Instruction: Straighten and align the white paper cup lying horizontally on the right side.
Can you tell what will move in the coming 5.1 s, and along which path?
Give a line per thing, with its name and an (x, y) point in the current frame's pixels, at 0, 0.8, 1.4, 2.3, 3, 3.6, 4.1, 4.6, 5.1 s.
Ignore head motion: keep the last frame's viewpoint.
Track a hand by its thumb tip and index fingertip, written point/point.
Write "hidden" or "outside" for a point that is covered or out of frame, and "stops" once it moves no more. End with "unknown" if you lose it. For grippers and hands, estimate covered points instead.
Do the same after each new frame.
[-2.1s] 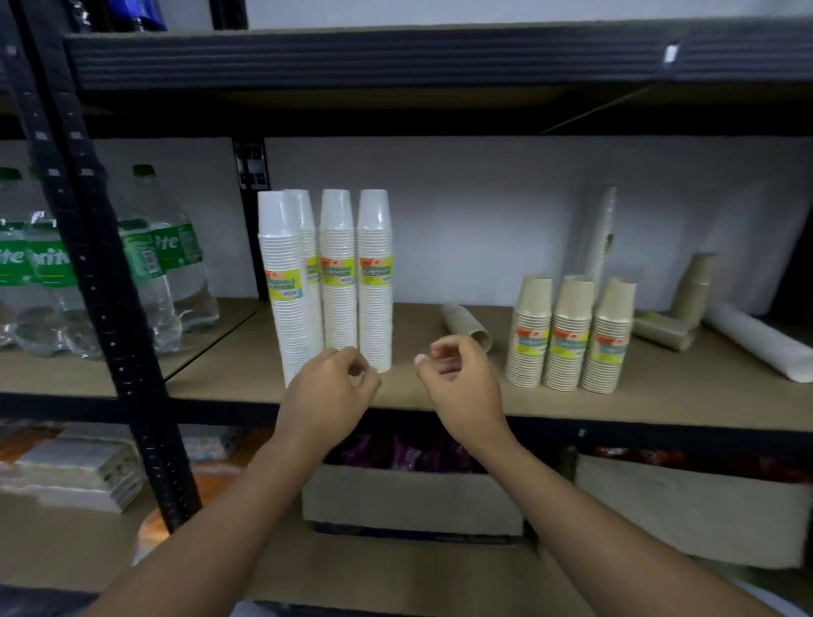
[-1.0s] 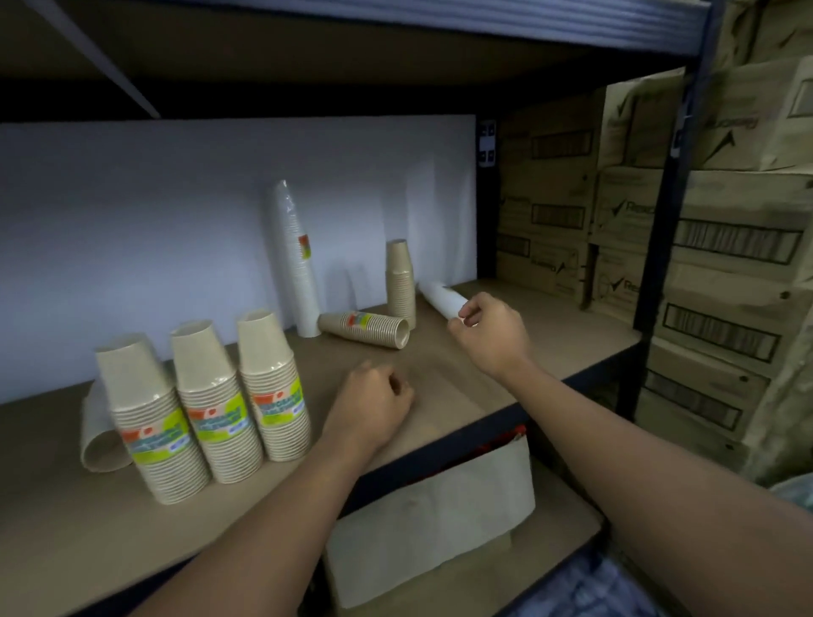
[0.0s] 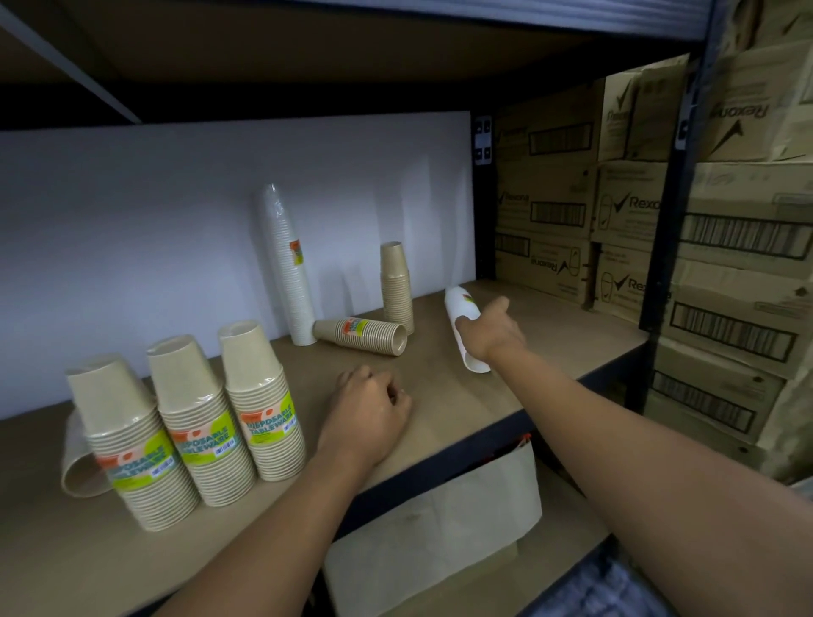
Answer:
tall white paper cup stack: (466, 328) (414, 295) outside outside outside outside outside stops
left hand: (401, 391)/(394, 403) (303, 423)/(292, 440) outside outside outside outside outside outside (62, 510)/(51, 529)
right hand: (463, 318)/(491, 313) (380, 384)/(409, 353) outside outside outside outside outside outside (200, 252)/(222, 227)

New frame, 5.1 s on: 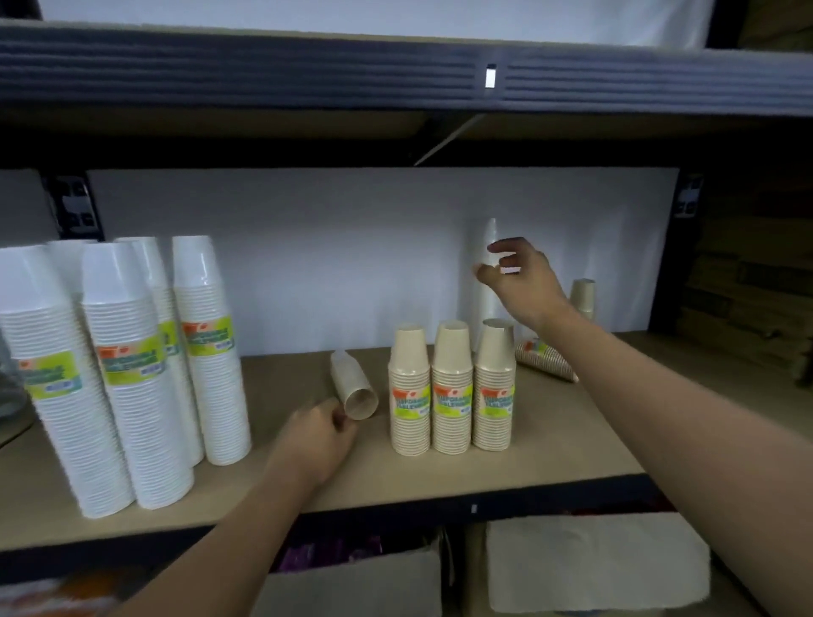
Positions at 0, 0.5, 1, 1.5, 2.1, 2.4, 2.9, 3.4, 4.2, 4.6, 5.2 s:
tall white paper cup stack: (488, 282) (488, 282) (489, 284) (487, 284) (488, 271) (470, 256) (359, 261) (277, 320) (291, 360) (259, 366) (219, 364)
left hand: (353, 420)/(344, 430) (354, 411)/(335, 413) (369, 380)/(359, 361) (352, 380)/(347, 376) (353, 389)/(343, 397) (353, 415)/(343, 419) (282, 453)/(279, 460) (228, 484)/(225, 483) (244, 495)/(238, 499) (135, 513)/(132, 522) (46, 511)/(51, 501)
right hand: (477, 264)/(488, 248) (469, 269)/(474, 249) (473, 265)/(474, 240) (481, 269)/(474, 246) (485, 262)/(473, 239) (467, 251)/(443, 231) (359, 268)/(322, 252) (268, 315)/(240, 291) (276, 458)/(314, 380) (230, 464)/(270, 405) (194, 475)/(233, 408)

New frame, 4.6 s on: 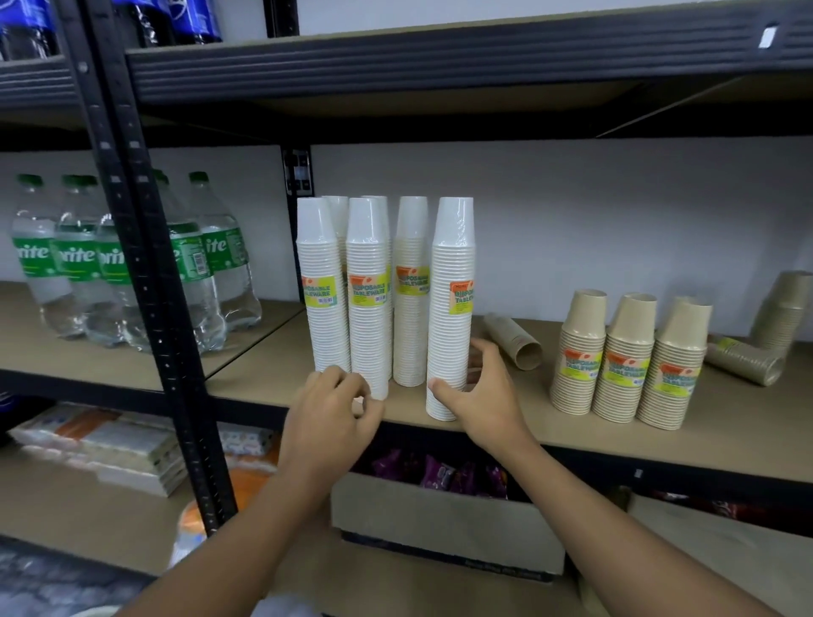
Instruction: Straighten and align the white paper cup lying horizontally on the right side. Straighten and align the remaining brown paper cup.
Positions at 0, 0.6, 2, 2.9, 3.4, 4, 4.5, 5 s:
tall white paper cup stack: (451, 309) (419, 303) (408, 298) stops
short brown paper cup stack: (513, 341) (513, 341) (513, 341) (513, 341) (501, 329) (480, 326) (467, 343) (523, 388)
left hand: (367, 399)/(362, 406) (301, 388)/(300, 383) (299, 392)/(300, 393) (481, 401)/(470, 403) (496, 396)/(485, 399) (499, 397)/(490, 401) (498, 418)/(487, 426) (502, 429)/(487, 435)
right hand: (429, 381)/(458, 342) (402, 383)/(430, 339) (396, 381)/(424, 342) (477, 348)/(488, 336) (492, 327)/(505, 316) (487, 333)/(487, 322) (508, 337)/(512, 333) (563, 390)/(553, 388)

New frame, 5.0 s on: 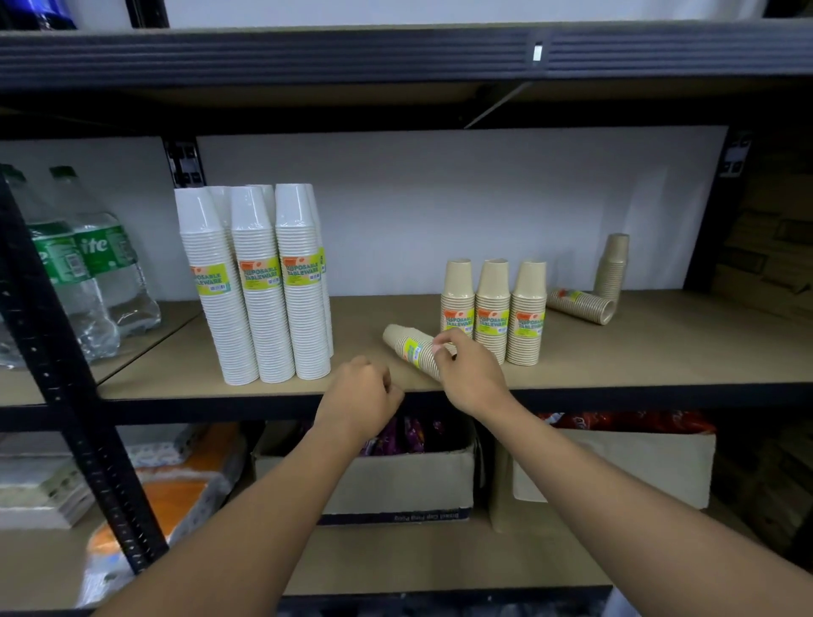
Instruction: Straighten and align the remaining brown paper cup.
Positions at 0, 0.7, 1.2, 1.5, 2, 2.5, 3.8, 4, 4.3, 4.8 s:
short brown paper cup stack: (415, 350) (416, 326) (460, 329) stops
short brown paper cup stack: (581, 304) (581, 304) (581, 304) (581, 304) (581, 304) (581, 304) (581, 304) (578, 297) (574, 299) (609, 323)
left hand: (395, 384)/(383, 392) (392, 380)/(381, 390) (413, 373)/(404, 378) (414, 370)/(404, 374) (412, 371)/(401, 375) (412, 369)/(403, 375) (608, 353)/(596, 357) (602, 348)/(591, 351) (602, 348)/(591, 351) (609, 357)/(594, 359)
right hand: (439, 343)/(433, 343) (433, 348)/(447, 329) (450, 366)/(480, 354) (445, 363)/(481, 353) (446, 363)/(474, 347) (449, 363)/(479, 347) (609, 314)/(618, 304) (589, 308)/(598, 290) (584, 308)/(595, 299) (596, 319)/(621, 301)

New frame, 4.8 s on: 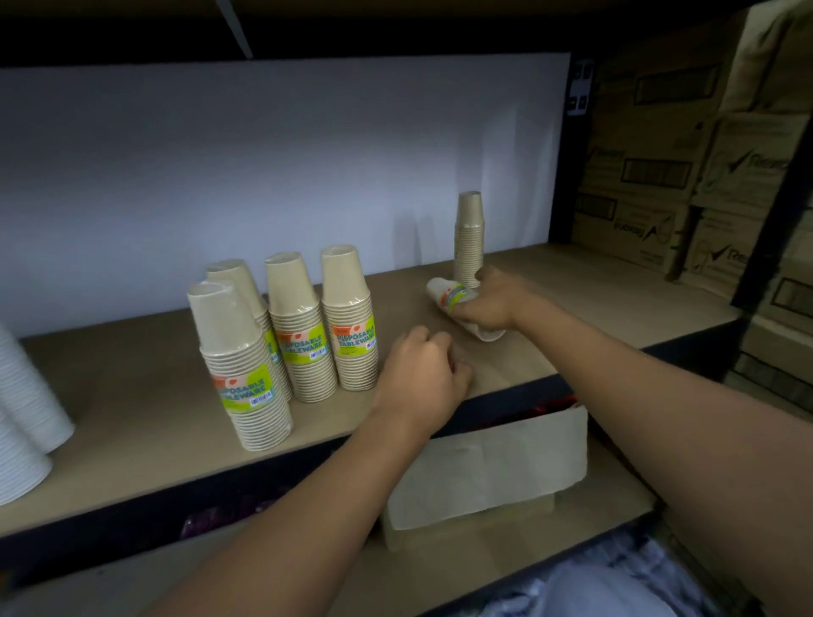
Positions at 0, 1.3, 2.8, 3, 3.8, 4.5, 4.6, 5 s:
short brown paper cup stack: (464, 308) (294, 354) stops
short brown paper cup stack: (469, 238) (469, 238) (469, 238) (469, 238) (469, 239) (481, 286) (472, 296) (384, 327)
left hand: (459, 361)/(445, 363) (185, 437)/(177, 453) (467, 357)/(454, 362) (475, 341)/(463, 349) (461, 329)/(449, 334) (474, 359)/(457, 358) (452, 369)/(437, 372) (281, 415)/(271, 428)
right hand: (447, 308)/(476, 277) (282, 427)/(321, 342) (494, 322)/(501, 307) (507, 294)/(514, 283) (455, 258)/(482, 240) (461, 326)/(492, 297) (448, 337)/(483, 307) (369, 373)/(404, 324)

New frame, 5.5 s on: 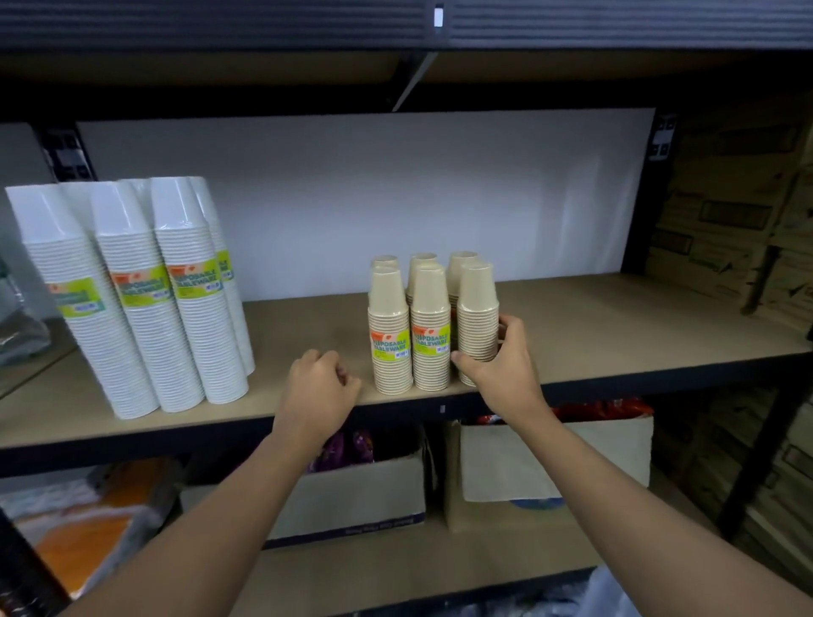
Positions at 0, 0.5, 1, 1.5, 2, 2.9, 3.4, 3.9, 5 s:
short brown paper cup stack: (389, 332) (389, 332) (389, 332) (389, 332) (389, 332) (389, 330) (387, 327) (379, 328) (308, 335)
short brown paper cup stack: (431, 327) (431, 327) (431, 327) (431, 327) (431, 327) (430, 327) (428, 324) (419, 325) (350, 330)
short brown paper cup stack: (478, 322) (475, 322) (474, 323) (472, 325) (471, 324) (472, 323) (469, 323) (459, 323) (389, 329)
short brown paper cup stack: (385, 263) (385, 263) (385, 263) (385, 263) (385, 263) (384, 263) (380, 260) (373, 260) (306, 267)
short brown paper cup stack: (423, 261) (423, 261) (423, 261) (423, 261) (423, 261) (424, 261) (419, 258) (412, 258) (347, 262)
short brown paper cup stack: (461, 265) (461, 265) (461, 265) (461, 265) (461, 265) (463, 257) (456, 257) (448, 257) (377, 260)
left hand: (349, 379)/(342, 384) (348, 378)/(342, 385) (347, 379)/(340, 385) (347, 378)/(342, 385) (347, 378)/(342, 386) (436, 351)/(352, 270) (432, 342)/(355, 260) (423, 344)/(350, 264) (351, 350)/(285, 275)
right hand: (449, 354)/(488, 318) (454, 367)/(495, 321) (458, 367)/(494, 321) (454, 370)/(491, 325) (456, 371)/(488, 329) (448, 347)/(502, 274) (439, 342)/(494, 268) (428, 341)/(484, 268) (351, 343)/(417, 270)

